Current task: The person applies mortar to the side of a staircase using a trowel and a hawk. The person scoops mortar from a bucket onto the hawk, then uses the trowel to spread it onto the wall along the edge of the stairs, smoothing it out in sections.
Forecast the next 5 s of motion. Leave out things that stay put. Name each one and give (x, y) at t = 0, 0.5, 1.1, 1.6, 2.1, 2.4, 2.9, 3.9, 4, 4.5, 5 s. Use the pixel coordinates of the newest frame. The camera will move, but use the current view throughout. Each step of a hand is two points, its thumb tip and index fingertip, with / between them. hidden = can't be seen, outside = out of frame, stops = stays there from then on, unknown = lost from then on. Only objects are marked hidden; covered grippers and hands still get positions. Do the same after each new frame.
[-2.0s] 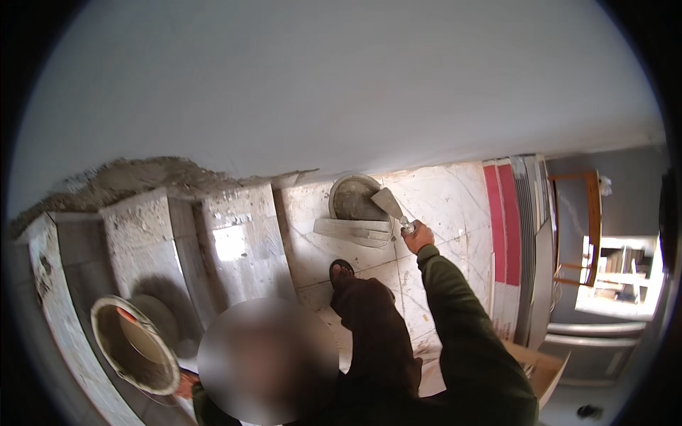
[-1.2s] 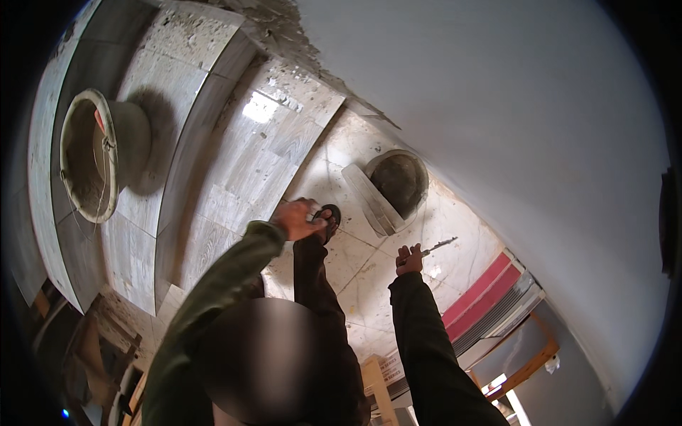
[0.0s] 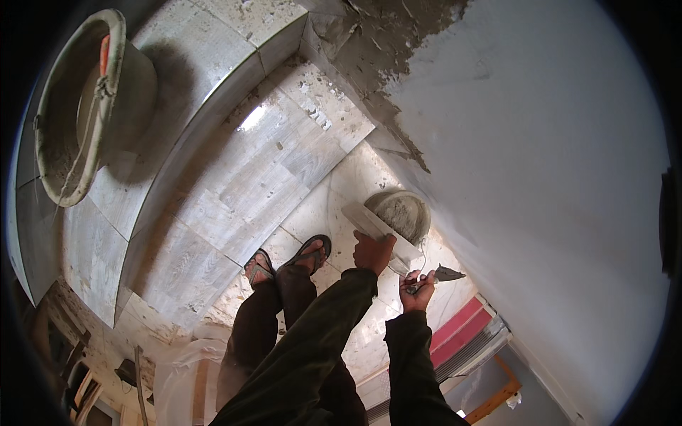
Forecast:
metal trowel: (441, 276) (442, 283) (376, 262) (274, 160) (293, 36) (178, 10) (173, 33) (205, 128) (237, 199) (235, 193) (231, 207)
white rectangular plastering hawk: (383, 235) (334, 252) (171, 391) (207, 413) (197, 397) (216, 414) (251, 411) outside outside (231, 423) (228, 421)
small grey mortar bucket: (400, 218) (394, 236) (248, 262) (211, 208) (217, 207) stops
large beige water bucket with brush: (91, 106) (91, 106) (91, 106) (91, 106) (91, 106) (90, 106) (93, 121) (65, 221) stops
left hand: (391, 237)/(363, 237) (340, 250)/(321, 233) (177, 375)/(178, 353) (209, 398)/(216, 379) (197, 384)/(203, 354) (217, 401)/(224, 379) (240, 406)/(249, 379) (222, 413)/(232, 391) (223, 413)/(230, 392) (234, 411)/(236, 397) (231, 409)/(237, 394)
right hand: (432, 271)/(422, 276) (432, 272)/(421, 278) (324, 289)/(312, 305) (245, 224)/(255, 235) (242, 106)/(254, 114) (155, 55)/(165, 68) (162, 81)/(165, 88) (222, 196)/(246, 171) (282, 236)/(283, 206) (265, 224)/(262, 203) (236, 245)/(245, 228)

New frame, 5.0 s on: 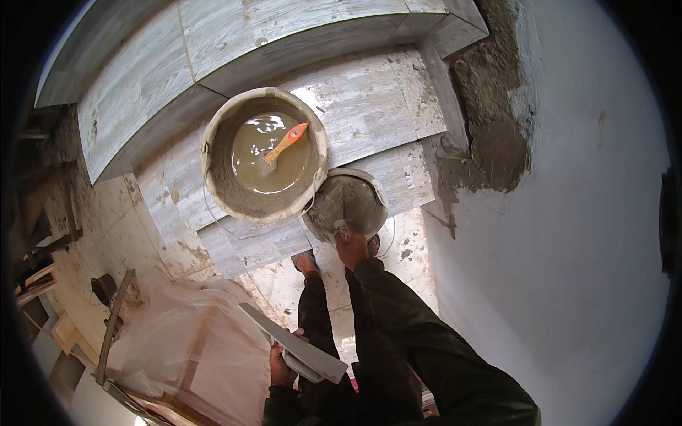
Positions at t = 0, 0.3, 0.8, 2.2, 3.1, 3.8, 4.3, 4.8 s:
metal trowel: (343, 209) (343, 209) (355, 217) (467, 149) (451, 148) (450, 170) (459, 196) (465, 152)
white rectangular plastering hawk: (295, 345) (296, 345) (305, 349) (319, 317) (321, 324) (313, 341) (318, 342) (328, 340)
left hand: (281, 343)/(290, 333) (280, 342)/(289, 331) (287, 348)/(297, 336) (285, 301)/(323, 283) (293, 312)/(327, 293) (285, 323)/(320, 307) (293, 326)/(326, 309) (305, 330)/(336, 310)
right hand: (336, 233)/(344, 225) (336, 233)/(338, 228) (358, 249)/(360, 250) (469, 166)/(463, 169) (445, 167)/(436, 167) (450, 183)/(439, 182) (457, 211)/(445, 211) (470, 170)/(459, 172)

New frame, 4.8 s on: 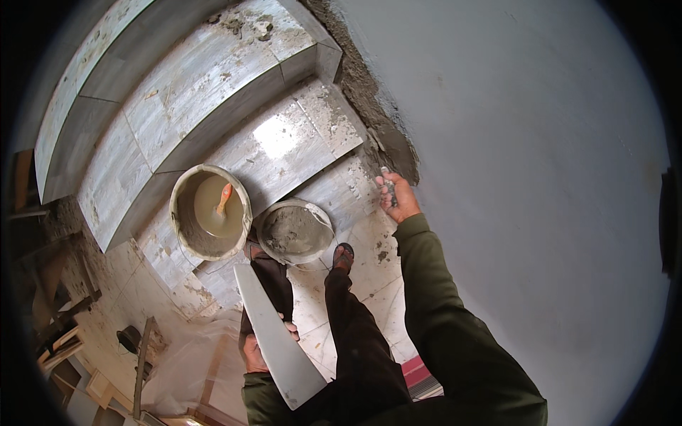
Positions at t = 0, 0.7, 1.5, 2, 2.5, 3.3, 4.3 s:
metal trowel: (378, 158) (365, 161) (398, 208) (393, 181) (400, 171) (402, 151) (381, 160)
white rectangular plastering hawk: (275, 338) (275, 339) (273, 341) (284, 329) (293, 278) (278, 293) (265, 294)
left hand: (253, 330)/(280, 315) (252, 328)/(281, 316) (250, 332)/(279, 317) (265, 322)/(289, 306) (287, 289)/(295, 263) (270, 299)/(274, 279) (257, 301)/(261, 281)
right hand: (386, 173)/(378, 178) (355, 173)/(350, 178) (400, 219)/(392, 221) (400, 209)/(396, 217) (423, 199)/(421, 210) (437, 162)/(416, 148) (415, 168)/(399, 147)

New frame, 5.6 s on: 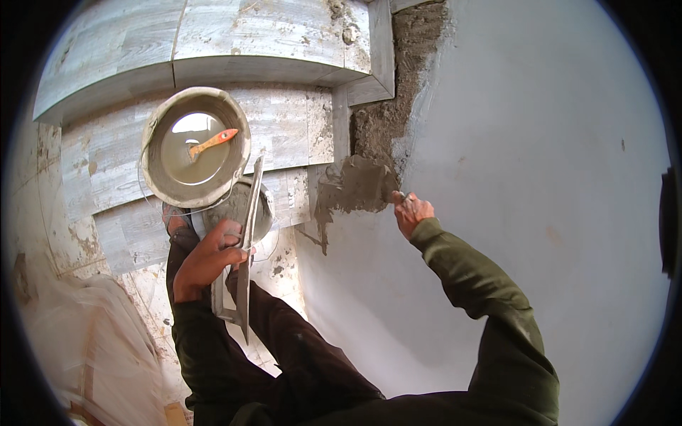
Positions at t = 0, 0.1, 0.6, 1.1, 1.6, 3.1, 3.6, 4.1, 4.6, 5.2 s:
metal trowel: (391, 187) (402, 190) (352, 184) (374, 201) (372, 181) (388, 204) (424, 223) (526, 261) (570, 280) (551, 332)
white rectangular plastering hawk: (247, 247) (246, 247) (256, 243) (249, 240) (252, 232) (326, 217) (380, 237) (476, 305) (544, 334) (578, 360)
left hand: (244, 253)/(243, 232) (242, 254)/(244, 231) (252, 248)/(255, 227) (245, 244)/(249, 226) (249, 241)/(255, 224) (319, 231)/(323, 214) (367, 259)/(369, 226) (477, 327)/(479, 279) (529, 373)/(538, 323) (554, 411)/(574, 364)
right hand: (394, 206)/(398, 199) (411, 215)/(407, 198) (351, 210)/(354, 210) (382, 224)/(384, 221) (366, 200)/(366, 196) (394, 236)/(399, 221) (422, 259)/(443, 242) (501, 298)/(519, 287) (527, 299)/(562, 299) (523, 347)/(547, 335)

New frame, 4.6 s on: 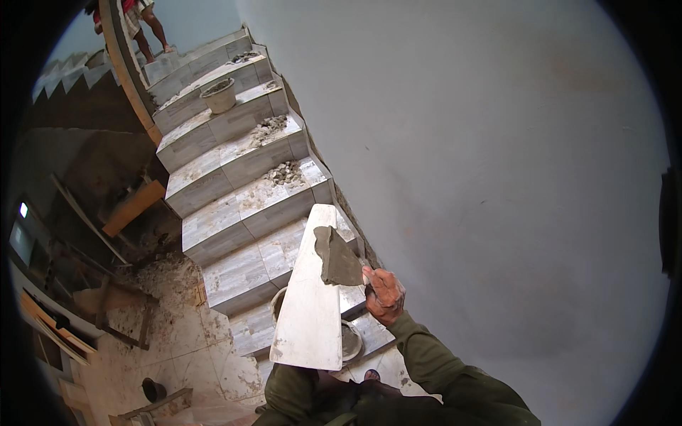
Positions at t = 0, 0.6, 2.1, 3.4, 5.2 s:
metal trowel: (343, 263) (371, 289) (355, 287) (391, 289) (373, 307)
white rectangular plastering hawk: (311, 291) (302, 287) (316, 308) (321, 337) (334, 327)
left hand: (304, 303)/(315, 290) (286, 303)/(301, 289) (299, 317)/(317, 306) (309, 338)/(314, 339) (322, 325)/(331, 325)
right hand: (376, 285)/(367, 270) (402, 312)/(399, 292) (378, 316)/(379, 294) (391, 302)/(394, 303) (379, 321)/(384, 314)

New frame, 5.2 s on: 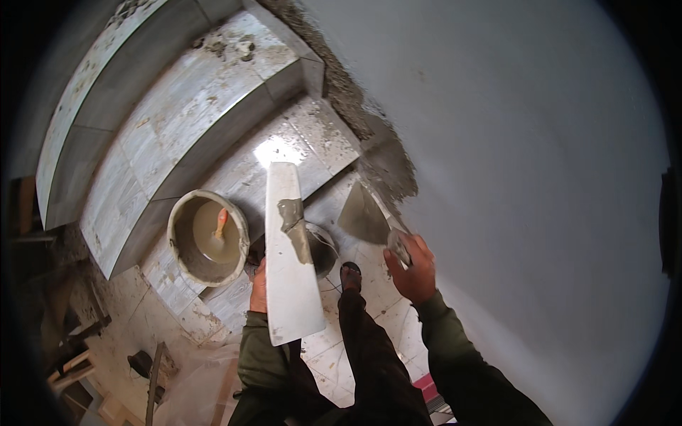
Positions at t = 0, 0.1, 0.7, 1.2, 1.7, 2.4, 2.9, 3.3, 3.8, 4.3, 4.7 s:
metal trowel: (368, 217) (339, 252) (318, 234) (365, 168) (377, 162) (378, 168) (390, 182) (325, 252) (315, 245) (316, 250) (310, 251)
white rectangular plastering hawk: (291, 255) (290, 253) (289, 255) (303, 258) (293, 260) (288, 258) (285, 258) (233, 253) (219, 272) stops
left hand: (268, 257)/(282, 250) (265, 257)/(282, 251) (281, 272)/(288, 254) (293, 271)/(300, 254) (286, 270)/(292, 253) (280, 270)/(285, 254) (277, 269)/(281, 253) (219, 260)/(230, 250) (200, 284)/(215, 267) (196, 296)/(207, 275) (200, 293)/(209, 274)
right hand: (387, 253)/(396, 233) (373, 276)/(377, 255) (342, 259)/(346, 236) (366, 201)/(369, 191) (380, 189)/(382, 188) (380, 196)/(384, 194) (391, 212)/(393, 208) (349, 272)/(353, 260) (330, 270)/(332, 257) (326, 275)/(330, 261) (325, 277)/(326, 265)

